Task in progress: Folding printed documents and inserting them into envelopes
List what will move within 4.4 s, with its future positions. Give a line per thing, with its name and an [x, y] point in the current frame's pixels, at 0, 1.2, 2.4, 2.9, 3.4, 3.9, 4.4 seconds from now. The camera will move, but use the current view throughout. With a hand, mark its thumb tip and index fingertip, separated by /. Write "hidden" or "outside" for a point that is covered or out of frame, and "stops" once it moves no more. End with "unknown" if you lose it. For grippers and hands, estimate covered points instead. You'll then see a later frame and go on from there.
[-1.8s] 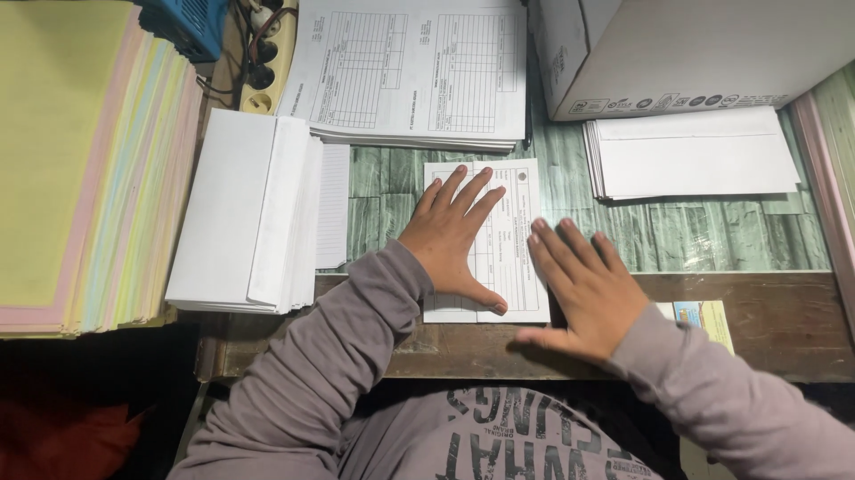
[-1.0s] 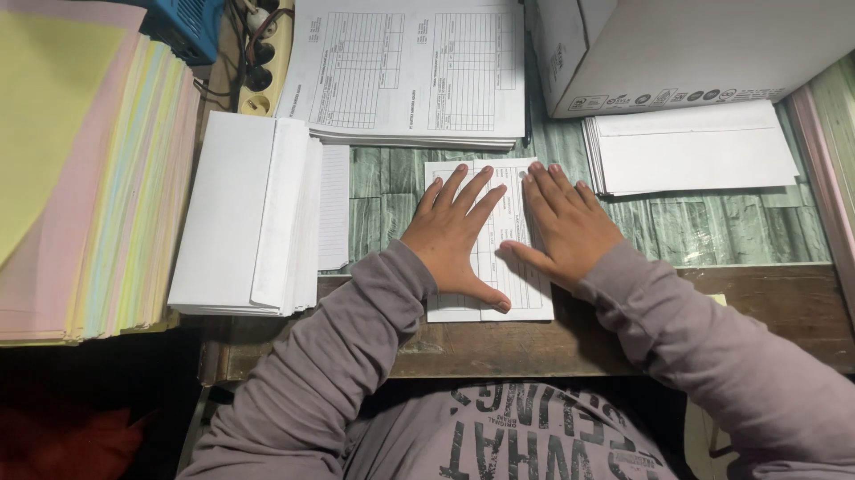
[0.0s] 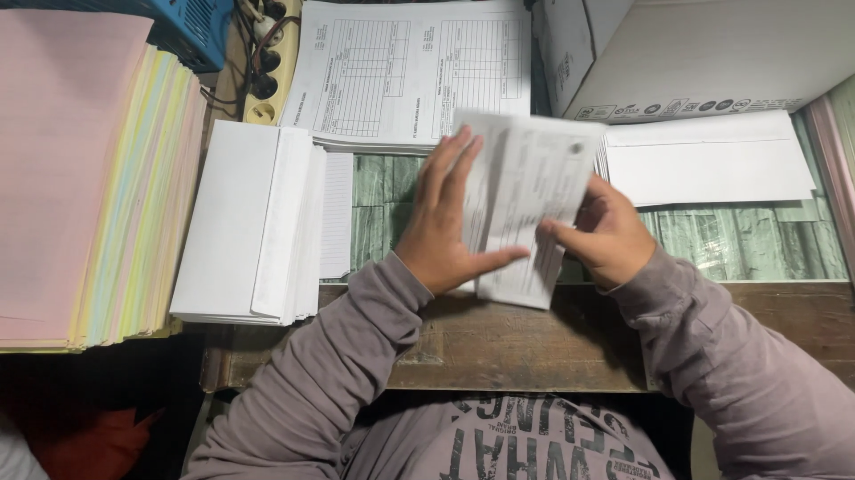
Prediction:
folded printed form: [524, 211] [518, 249] stops
left hand: [528, 253]/[480, 138] [489, 224]/[504, 211] [518, 285]/[518, 222] [516, 285]/[516, 219] [518, 287]/[517, 218] [519, 289]/[516, 212] [514, 328]/[498, 192]
right hand: [535, 234]/[547, 181] [538, 254]/[532, 230] [537, 287]/[526, 215] [537, 290]/[532, 215] [535, 291]/[531, 217] stops

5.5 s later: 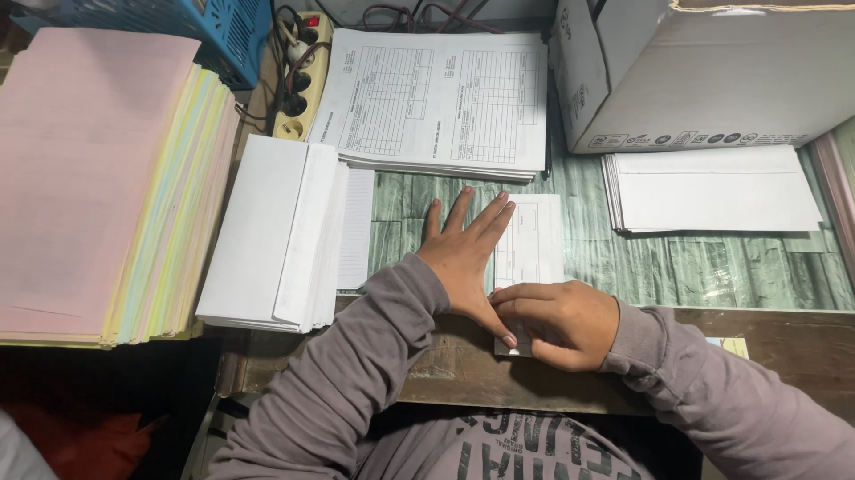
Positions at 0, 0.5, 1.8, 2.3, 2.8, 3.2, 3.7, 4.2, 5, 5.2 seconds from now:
folded printed form: [529, 267] [530, 272] [532, 274] [528, 270] [529, 264] [530, 264] [531, 313] stops
white envelope: [713, 189] [713, 189] [713, 189] [713, 189] [708, 187] [686, 170] [551, 230] [541, 216] [536, 258] [536, 252]
left hand: [516, 346]/[511, 205] [514, 331]/[509, 210] [498, 206]/[490, 185] [520, 256]/[515, 229] [533, 278]/[527, 240] [537, 283]/[530, 240] [534, 281]/[527, 237] [526, 236]/[530, 238] [534, 240]/[518, 231] [528, 232]/[505, 198]
right hand: [530, 342]/[497, 316] [542, 373]/[534, 349] [567, 416]/[544, 395] [583, 267]/[574, 250] [690, 239]/[682, 217] [712, 207]/[707, 169] [548, 276]/[536, 272] [583, 247]/[593, 171] [566, 261]/[557, 227] [560, 261]/[560, 234]

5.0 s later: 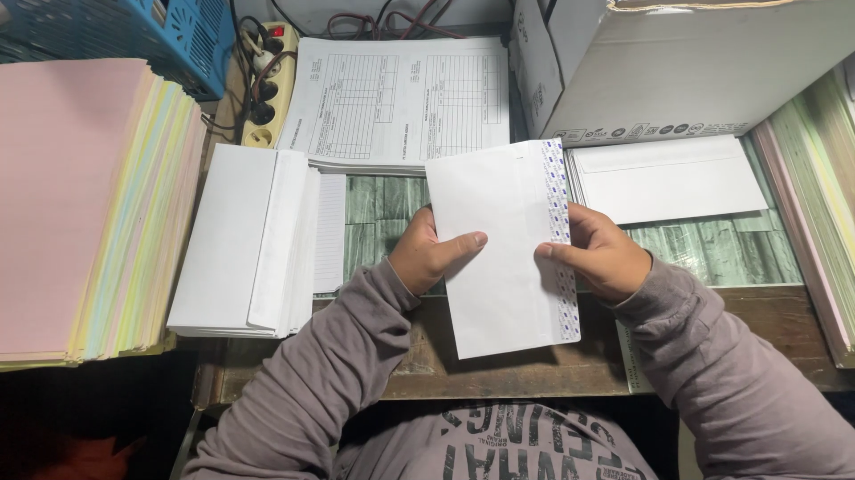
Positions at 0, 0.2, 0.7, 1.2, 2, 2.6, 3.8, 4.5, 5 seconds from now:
folded printed form: [499, 302] [499, 302] [499, 302] [499, 302] [512, 261] [529, 281] [561, 204] [538, 209] [538, 216]
white envelope: [502, 249] [502, 244] [505, 239] [503, 229] [444, 195] [453, 197] [457, 197] [456, 195] [466, 199]
left hand: [500, 233]/[485, 225] [494, 225]/[471, 195] [525, 279]/[446, 151] [511, 263]/[450, 147] [437, 195]/[388, 153] [446, 199]/[396, 156] [480, 215]/[388, 148] [491, 225]/[395, 148] [498, 235]/[405, 147]
right hand: [533, 252]/[522, 219] [527, 252]/[526, 226] [516, 247]/[517, 228] [510, 254]/[511, 234] [527, 267]/[490, 246] [518, 292]/[517, 273] [549, 228]/[554, 195] [529, 239]/[588, 142] [523, 249]/[532, 175]

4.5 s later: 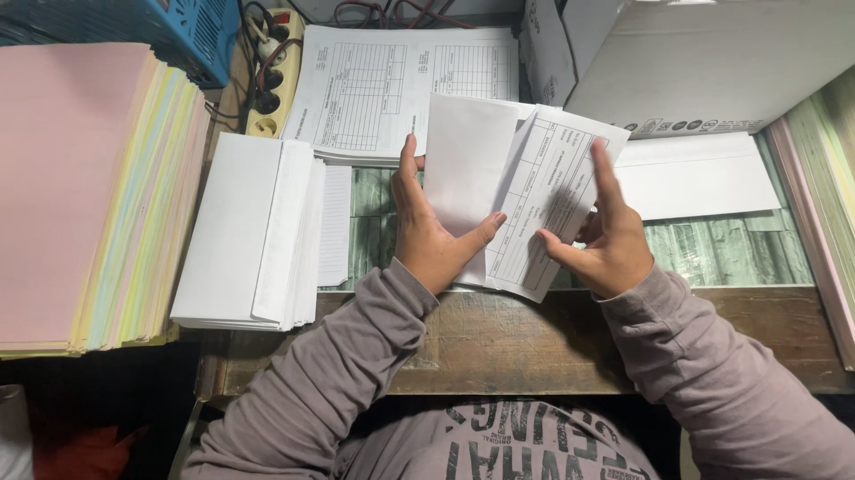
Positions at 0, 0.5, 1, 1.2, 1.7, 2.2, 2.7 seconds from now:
white envelope: [470, 187] [480, 191] [503, 213] [494, 205] [506, 217] [503, 212] [494, 207]
left hand: [502, 219]/[405, 137] [509, 229]/[416, 136] [482, 207]/[465, 158] [469, 199]/[453, 153] [502, 218]/[480, 163] [486, 210]/[455, 157] [503, 225]/[448, 148]
right hand: [539, 234]/[605, 134] [533, 243]/[545, 168] [535, 240]/[539, 177] [557, 216]/[582, 139] [544, 226]/[557, 157] [588, 192]/[624, 155] [554, 220]/[511, 209]

